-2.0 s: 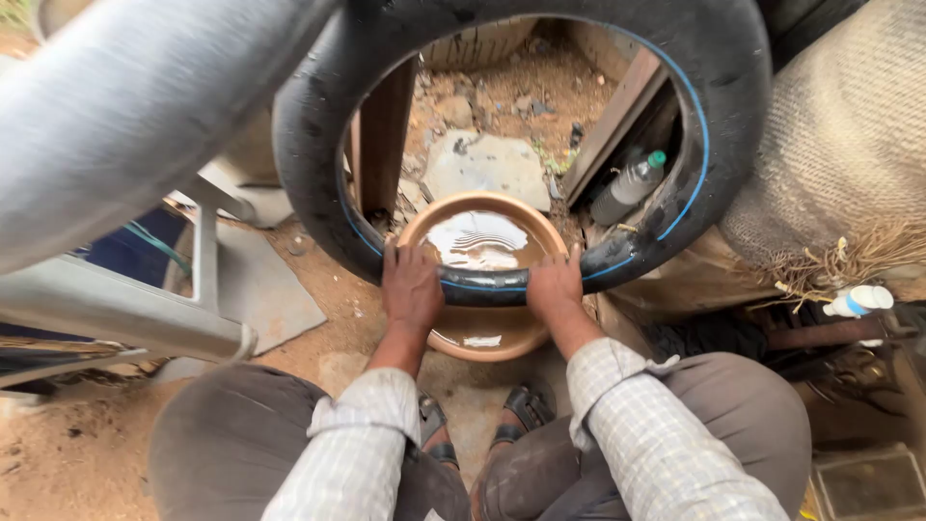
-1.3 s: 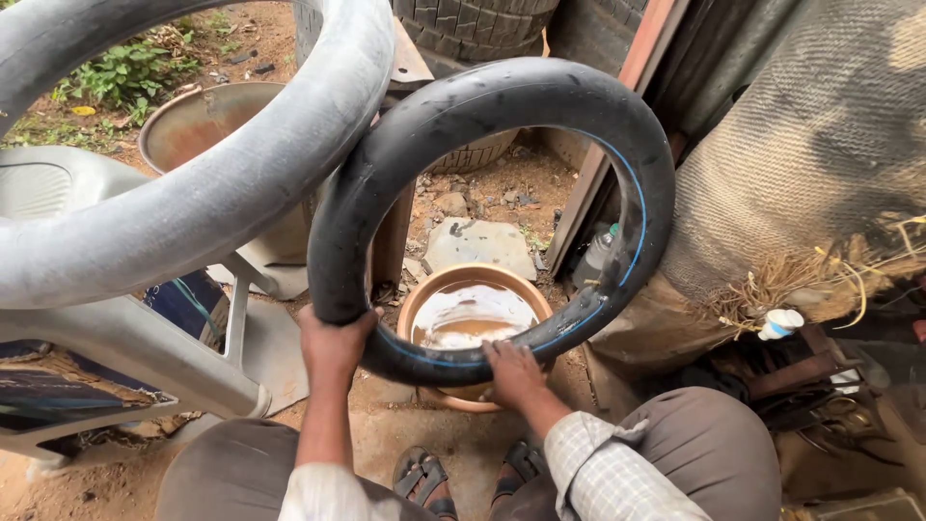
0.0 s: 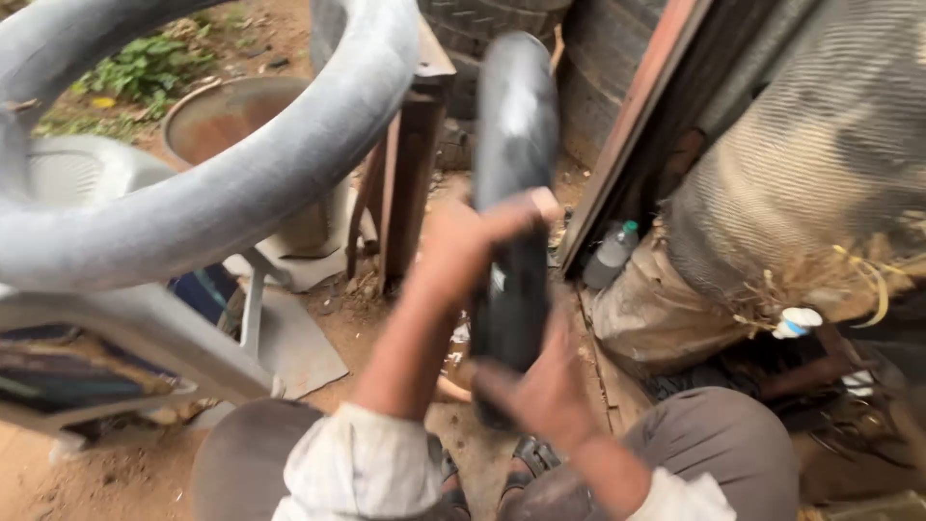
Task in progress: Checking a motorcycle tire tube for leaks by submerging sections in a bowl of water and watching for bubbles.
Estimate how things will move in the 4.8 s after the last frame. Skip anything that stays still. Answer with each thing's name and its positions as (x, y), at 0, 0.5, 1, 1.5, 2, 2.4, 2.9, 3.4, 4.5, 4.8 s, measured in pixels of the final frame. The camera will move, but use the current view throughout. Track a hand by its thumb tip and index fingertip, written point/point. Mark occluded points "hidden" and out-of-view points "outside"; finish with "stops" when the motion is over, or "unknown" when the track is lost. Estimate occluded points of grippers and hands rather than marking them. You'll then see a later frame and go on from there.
black inner tube with blue stripe: (514, 239) (521, 231) (536, 249) (559, 219) (522, 247) (546, 244) (517, 271) (513, 253) (530, 247) (506, 270)
left hand: (541, 211)/(519, 203) (571, 179)/(534, 172) (561, 187)/(501, 146) (584, 232)/(516, 176) (490, 172)/(470, 145) (569, 284)/(497, 204) (500, 154)/(511, 172) (539, 186)/(529, 190) (561, 282)/(541, 252) (531, 215)/(523, 212)
right hand: (471, 369)/(544, 288) (492, 391)/(536, 311) (520, 380)/(596, 283) (561, 335)/(620, 264) (523, 396)/(559, 341) (585, 285)/(598, 227) (516, 377)/(543, 298) (481, 392)/(526, 323) (504, 360)/(511, 309) (478, 417)/(487, 364)

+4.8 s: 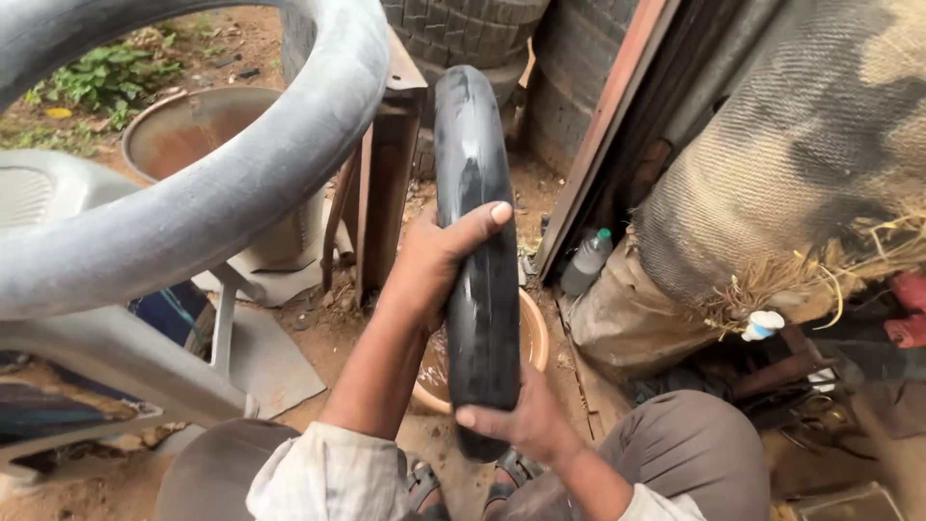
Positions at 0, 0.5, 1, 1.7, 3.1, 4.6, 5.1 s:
black inner tube with blue stripe: (482, 268) (476, 250) (475, 251) (489, 247) (501, 230) (404, 230) (439, 437)
left hand: (501, 212)/(494, 209) (500, 204)/(491, 202) (494, 205)/(486, 199) (508, 261)/(495, 241) (532, 290)/(496, 246) (397, 245)/(408, 212) (326, 367)/(355, 299)
right hand: (464, 417)/(471, 363) (462, 401)/(467, 337) (459, 413)/(471, 343) (476, 342)/(481, 289) (471, 368)/(474, 312) (520, 320)/(548, 295) (551, 306)/(555, 305)

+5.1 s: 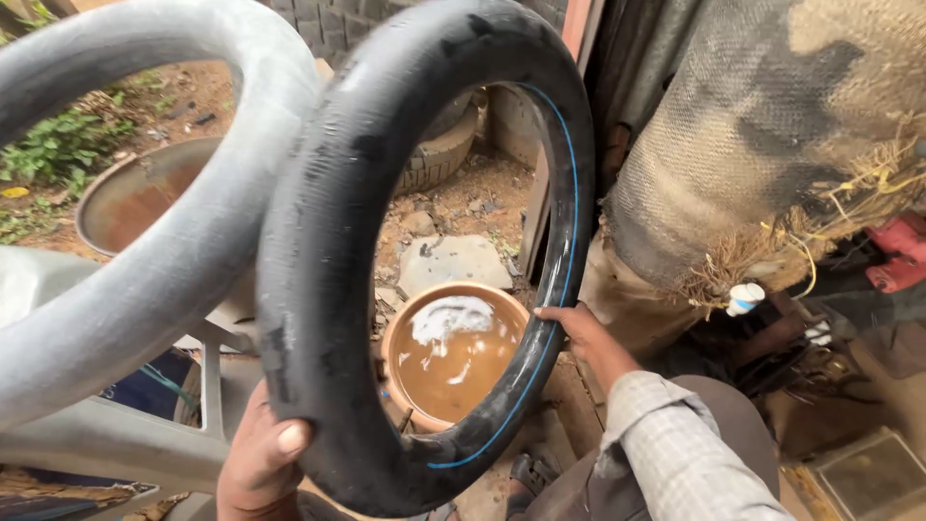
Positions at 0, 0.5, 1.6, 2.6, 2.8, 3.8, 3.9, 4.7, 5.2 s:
black inner tube with blue stripe: (434, 470) (475, 434) (464, 382) (437, 350) (435, 344) (464, 359) (469, 357) (471, 355) (456, 352)
left hand: (289, 429)/(320, 347) (340, 379)/(313, 316) (334, 346)/(303, 307) (336, 312)/(303, 295) (341, 320)/(311, 300) (331, 305)/(288, 292) (331, 304)/(287, 292) (331, 306)/(275, 283) (332, 289)/(301, 264)
right hand: (538, 312)/(543, 309) (579, 311)/(588, 305) (572, 286)/(591, 275) (492, 339)/(496, 334) (499, 343)/(502, 339) (494, 381)/(487, 347) (436, 413)/(430, 359) (408, 405)/(426, 348) (330, 379)/(365, 343)

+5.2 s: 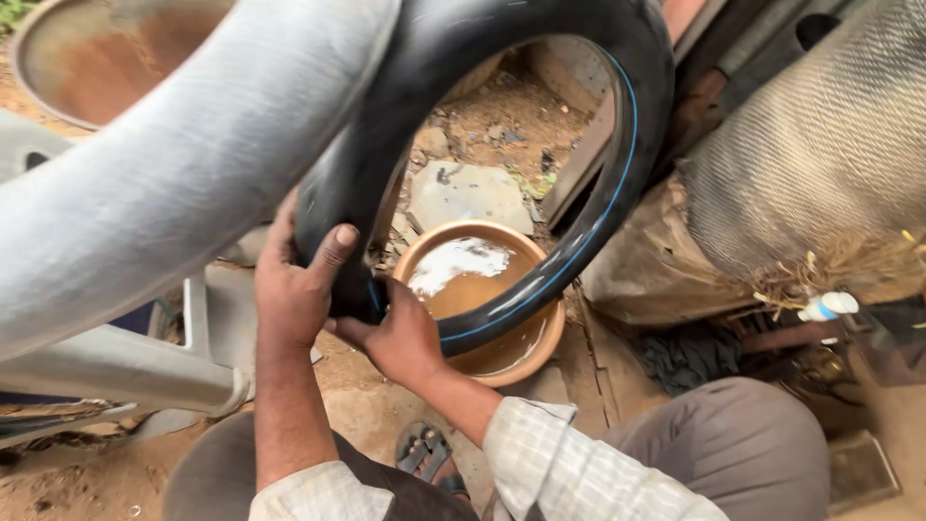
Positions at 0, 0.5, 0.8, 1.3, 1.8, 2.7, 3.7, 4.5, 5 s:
black inner tube with blue stripe: (485, 321) (459, 330) (463, 324) (475, 316) (470, 312) (487, 299) (433, 315) (463, 321) (470, 322)
left hand: (353, 231)/(308, 190) (347, 228)/(312, 190) (343, 224)/(309, 188) (342, 222)/(311, 191) (341, 222)/(307, 187) (345, 222)/(285, 190) (356, 234)/(291, 184) (361, 223)/(291, 176) (363, 229)/(288, 170)
right hand: (332, 332)/(372, 292) (499, 337)/(483, 303) (497, 332)/(494, 299) (558, 283)/(543, 253) (438, 365)/(409, 323) (391, 363)/(400, 309) (461, 286)/(474, 261) (567, 261)/(552, 227) (506, 356)/(468, 324)

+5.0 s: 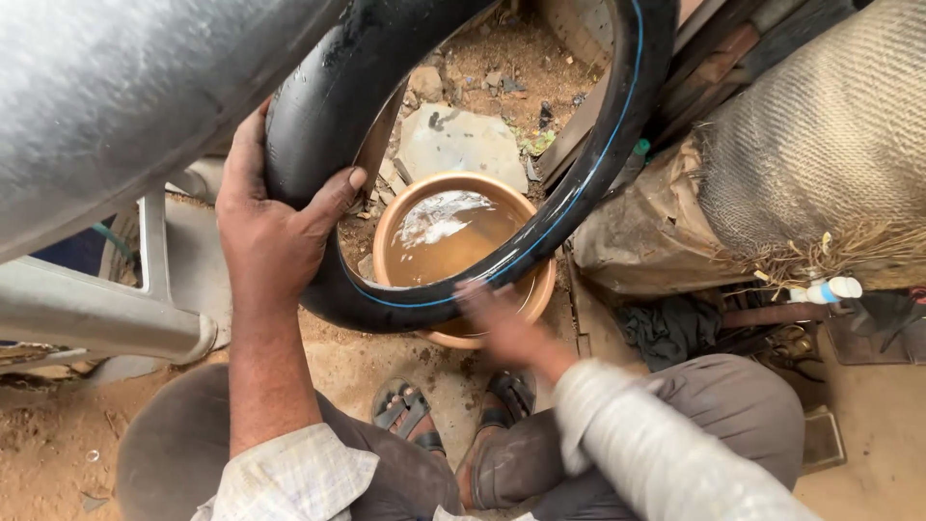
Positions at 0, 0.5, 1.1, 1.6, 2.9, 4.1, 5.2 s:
black inner tube with blue stripe: (470, 285) (475, 278) (484, 274) (470, 274) (446, 280) (465, 312) (458, 307)
left hand: (365, 172)/(281, 93) (369, 170)/(286, 99) (365, 173)/(284, 99) (360, 172)/(277, 107) (325, 169)/(293, 149) (348, 208)/(295, 161) (342, 212)/(281, 168)
right hand: (500, 322)/(464, 287) (427, 357)/(420, 292) (615, 205)/(601, 163) (316, 299)/(342, 205) (453, 269)/(466, 272) (580, 36)/outside (578, 182)/(608, 179)

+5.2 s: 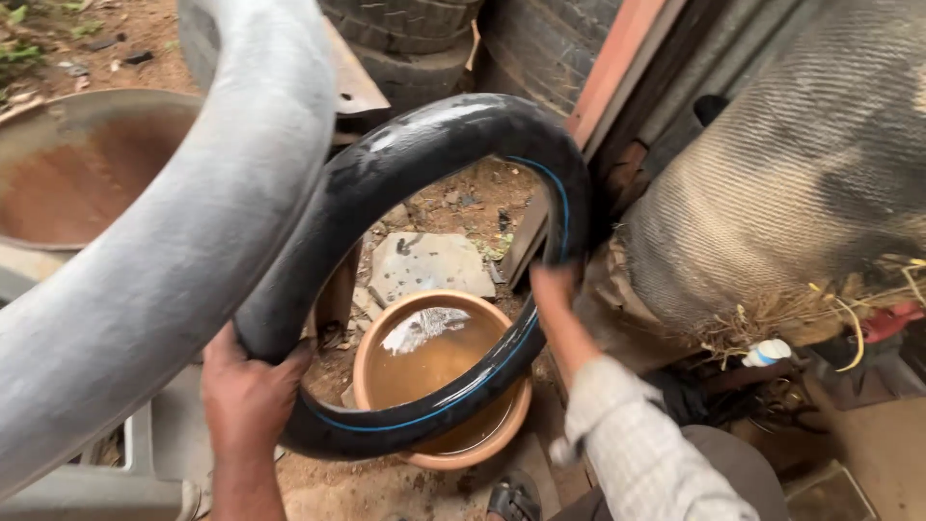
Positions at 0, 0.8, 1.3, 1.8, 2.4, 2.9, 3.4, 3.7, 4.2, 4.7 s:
black inner tube with blue stripe: (441, 410) (447, 396) (443, 400) (445, 401) (431, 397) (417, 405) (448, 385) (450, 388) (429, 407) (492, 373)
left hand: (311, 347)/(253, 318) (310, 336)/(229, 288) (308, 339)/(236, 303) (303, 350)/(245, 319) (309, 335)/(249, 310) (307, 332)/(237, 295) (314, 341)/(230, 295) (314, 342)/(235, 293) (311, 369)/(228, 310) outside/(422, 393)
right hand: (539, 265)/(566, 256) (302, 444)/(317, 383) (562, 306)/(538, 279) (356, 463)/(372, 394) (437, 396)/(445, 387) (476, 406)/(477, 405) (448, 436)/(420, 383) (555, 318)/(537, 282) (486, 382)/(481, 350) (533, 401)/(532, 294)

